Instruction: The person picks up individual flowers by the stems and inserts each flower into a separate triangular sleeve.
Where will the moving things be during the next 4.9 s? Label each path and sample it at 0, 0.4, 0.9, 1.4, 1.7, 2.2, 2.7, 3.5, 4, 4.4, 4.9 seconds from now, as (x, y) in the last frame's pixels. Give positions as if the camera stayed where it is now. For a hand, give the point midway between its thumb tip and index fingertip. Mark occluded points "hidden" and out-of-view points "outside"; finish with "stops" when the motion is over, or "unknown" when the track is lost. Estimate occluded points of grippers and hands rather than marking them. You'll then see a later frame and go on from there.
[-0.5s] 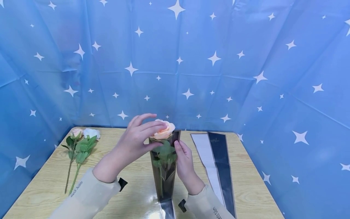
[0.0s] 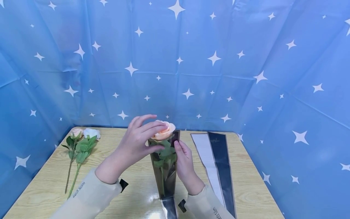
black triangular flower sleeve: (165, 172) (164, 173) (165, 172) (165, 170) (164, 170) (163, 171) (163, 171) (166, 167) (167, 161) (167, 161) (169, 155)
left hand: (170, 139) (169, 139) (170, 139) (168, 137) (167, 136) (168, 139) (168, 141) (168, 142) (168, 136) (166, 135) (162, 131)
right hand: (176, 140) (176, 141) (176, 141) (179, 140) (180, 139) (177, 138) (183, 134) (185, 131) (186, 126) (186, 125) (181, 126)

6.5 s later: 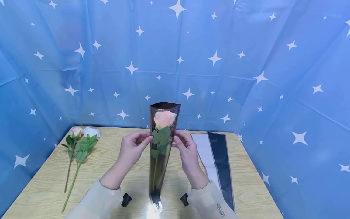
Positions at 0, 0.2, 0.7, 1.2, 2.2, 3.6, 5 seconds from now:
peach rose: (161, 141) (161, 141) (162, 138) (167, 131) (170, 130) (169, 149) (168, 149)
black triangular flower sleeve: (160, 154) (158, 155) (161, 151) (166, 145) (169, 149) (165, 167) (165, 167)
left hand: (156, 137) (154, 135) (155, 137) (158, 164) (164, 174) (160, 183) (132, 169)
right hand: (179, 134) (178, 137) (180, 133) (184, 124) (185, 122) (182, 149) (208, 148)

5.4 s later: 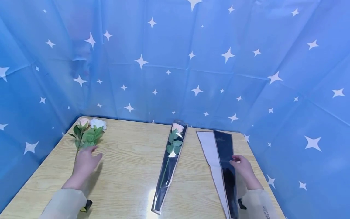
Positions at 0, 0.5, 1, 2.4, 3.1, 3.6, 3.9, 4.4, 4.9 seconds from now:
white rose: (90, 141) (89, 144) (90, 143) hidden (109, 131) (114, 129) (115, 129) (121, 120) (127, 113)
black triangular flower sleeve: (227, 166) (229, 166) (231, 165) (238, 156) (219, 148) (204, 154) (200, 161) (196, 155) (188, 149)
left hand: (103, 151) (92, 154) (90, 157) unknown
right hand: (236, 159) (239, 163) (235, 168) (240, 156) (216, 145) (207, 139) (204, 139) (203, 129) (193, 125)

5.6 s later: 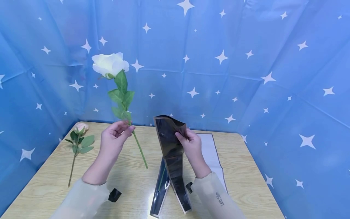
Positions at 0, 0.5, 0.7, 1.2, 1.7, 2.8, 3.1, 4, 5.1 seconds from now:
white rose: (124, 107) (111, 101) (106, 99) (88, 99) (81, 99) (107, 99) (116, 102) (128, 106) (139, 105)
black triangular flower sleeve: (173, 157) (174, 161) (176, 163) (180, 164) (181, 166) (178, 166) (175, 166) (165, 169) (162, 169)
left hand: (136, 126) (131, 119) (128, 117) (118, 113) (114, 112) (132, 119) (137, 121) (150, 124) (151, 119)
right hand: (180, 133) (176, 139) (174, 139) (172, 144) (172, 146) (171, 145) (170, 146) (166, 149) (165, 149)

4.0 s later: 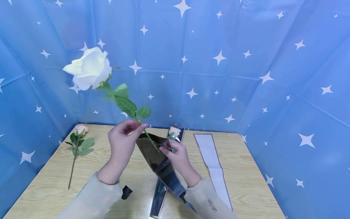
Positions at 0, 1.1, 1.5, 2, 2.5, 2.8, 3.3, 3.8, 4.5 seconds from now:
white rose: (126, 107) (137, 107) (144, 110) (138, 109) (138, 108) (143, 112) (146, 112) stops
left hand: (148, 125) (149, 120) (155, 125) (150, 121) (148, 118) (152, 122) stops

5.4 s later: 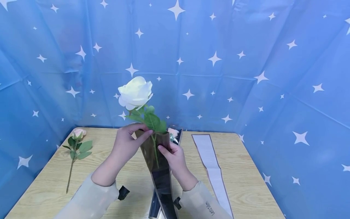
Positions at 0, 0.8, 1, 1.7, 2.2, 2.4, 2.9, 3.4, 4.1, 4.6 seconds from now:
white rose: (149, 122) (153, 120) (151, 120) (143, 126) (149, 129) (150, 130) (152, 132) (151, 132) (154, 136) (154, 136)
left hand: (155, 132) (155, 129) (149, 123) (140, 116) (147, 124) (149, 125) (151, 128) (149, 126) (153, 129) (153, 128)

